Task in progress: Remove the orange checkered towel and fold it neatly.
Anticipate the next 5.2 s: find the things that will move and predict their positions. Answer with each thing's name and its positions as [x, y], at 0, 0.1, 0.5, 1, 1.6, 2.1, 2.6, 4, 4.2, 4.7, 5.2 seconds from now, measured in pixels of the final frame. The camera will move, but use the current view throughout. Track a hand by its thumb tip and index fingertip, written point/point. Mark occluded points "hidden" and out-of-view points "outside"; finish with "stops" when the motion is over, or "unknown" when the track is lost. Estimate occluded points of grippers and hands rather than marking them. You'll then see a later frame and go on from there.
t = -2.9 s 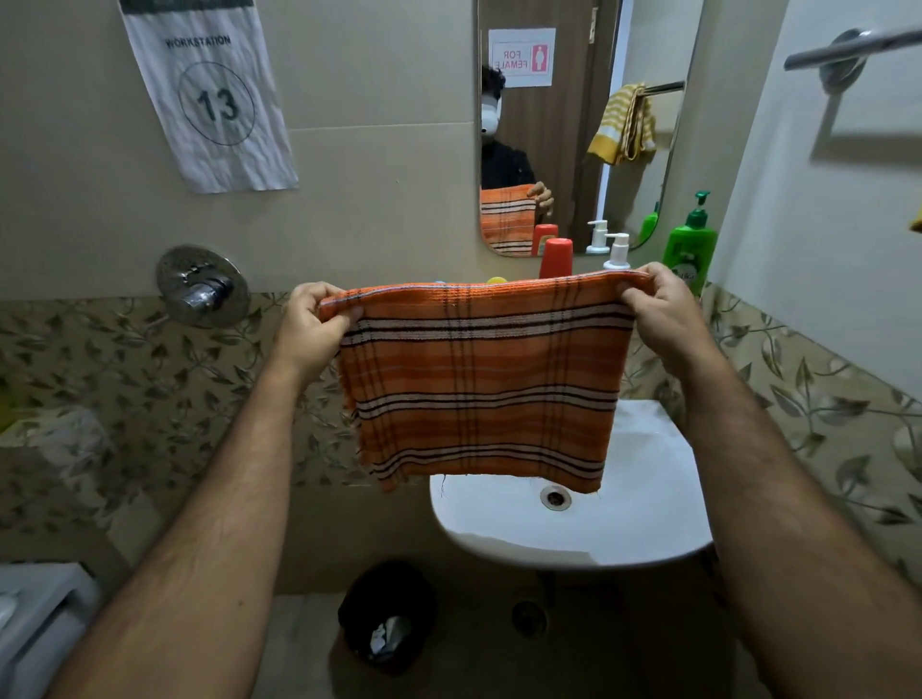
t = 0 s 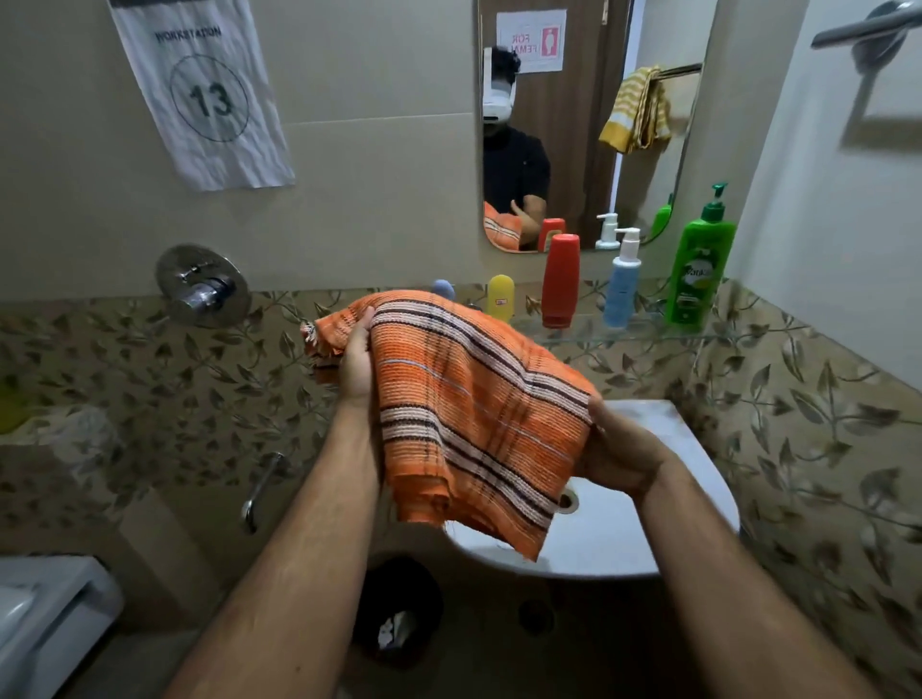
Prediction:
orange checkered towel: hidden [469, 417] [475, 422] [467, 404] [483, 374] [483, 322] [493, 338] [536, 433] [521, 425] [518, 434] [563, 397]

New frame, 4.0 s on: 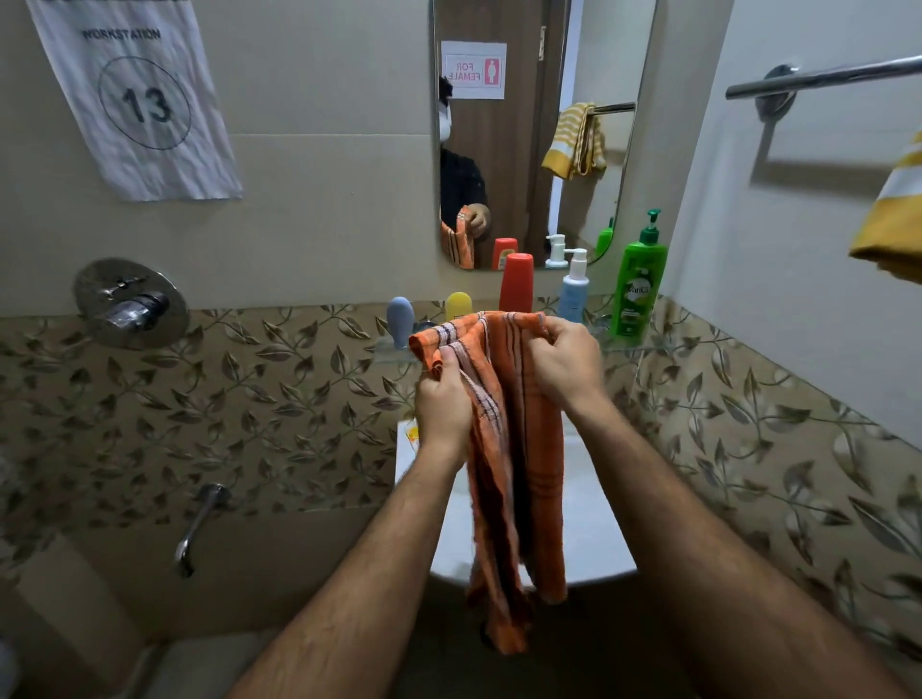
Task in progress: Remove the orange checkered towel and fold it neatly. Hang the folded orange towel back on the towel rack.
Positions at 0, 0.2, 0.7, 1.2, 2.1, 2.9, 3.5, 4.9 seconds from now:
orange checkered towel: [507, 447] [492, 440] [491, 448] [530, 410] [647, 303] [747, 115] [825, 112] [792, 152]
left hand: [443, 343]/[471, 374] [419, 333]/[448, 370] [478, 314]/[502, 337] [498, 300]/[519, 308] [631, 236]/[629, 229] [736, 22]/[741, 35] outside [873, 27]/[848, 76]
right hand: [529, 332]/[514, 326] [532, 322]/[521, 328] [479, 312]/[466, 321] [567, 295]/[602, 275] [680, 255]/[686, 242] [812, 14]/[841, 10] outside [779, 81]/[847, 110]

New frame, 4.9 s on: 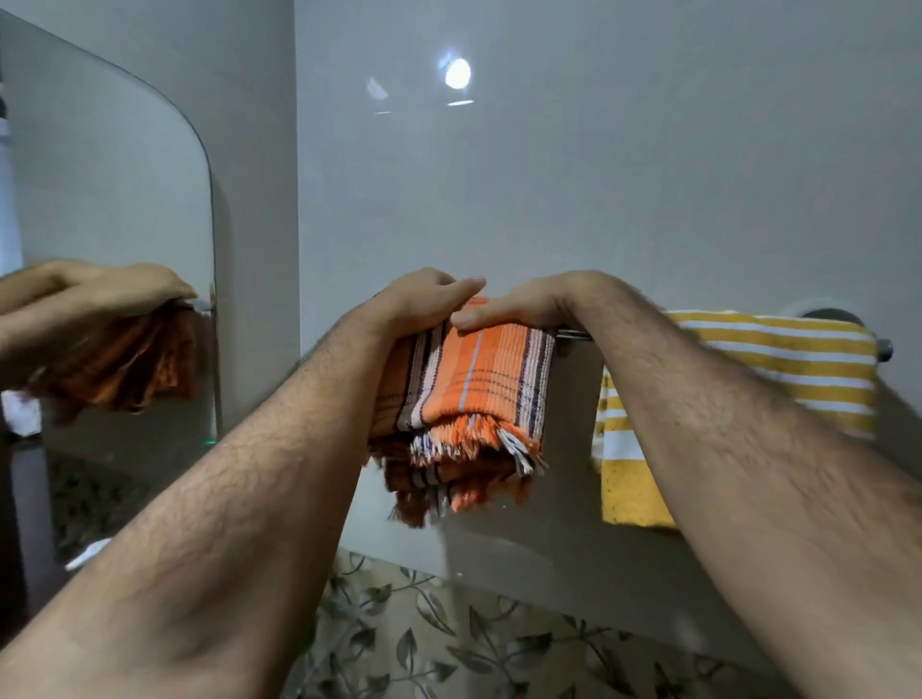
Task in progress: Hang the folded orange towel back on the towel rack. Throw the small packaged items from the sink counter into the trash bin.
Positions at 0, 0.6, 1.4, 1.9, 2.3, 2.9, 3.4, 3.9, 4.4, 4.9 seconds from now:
left hand: [482, 281]/[464, 314] [459, 353]/[397, 338] [394, 423]/[361, 397] [302, 681]/[221, 629] outside unknown
right hand: [448, 328]/[492, 351] [473, 381]/[553, 351] [428, 442]/[463, 384] outside/[325, 572] outside outside outside outside outside unknown

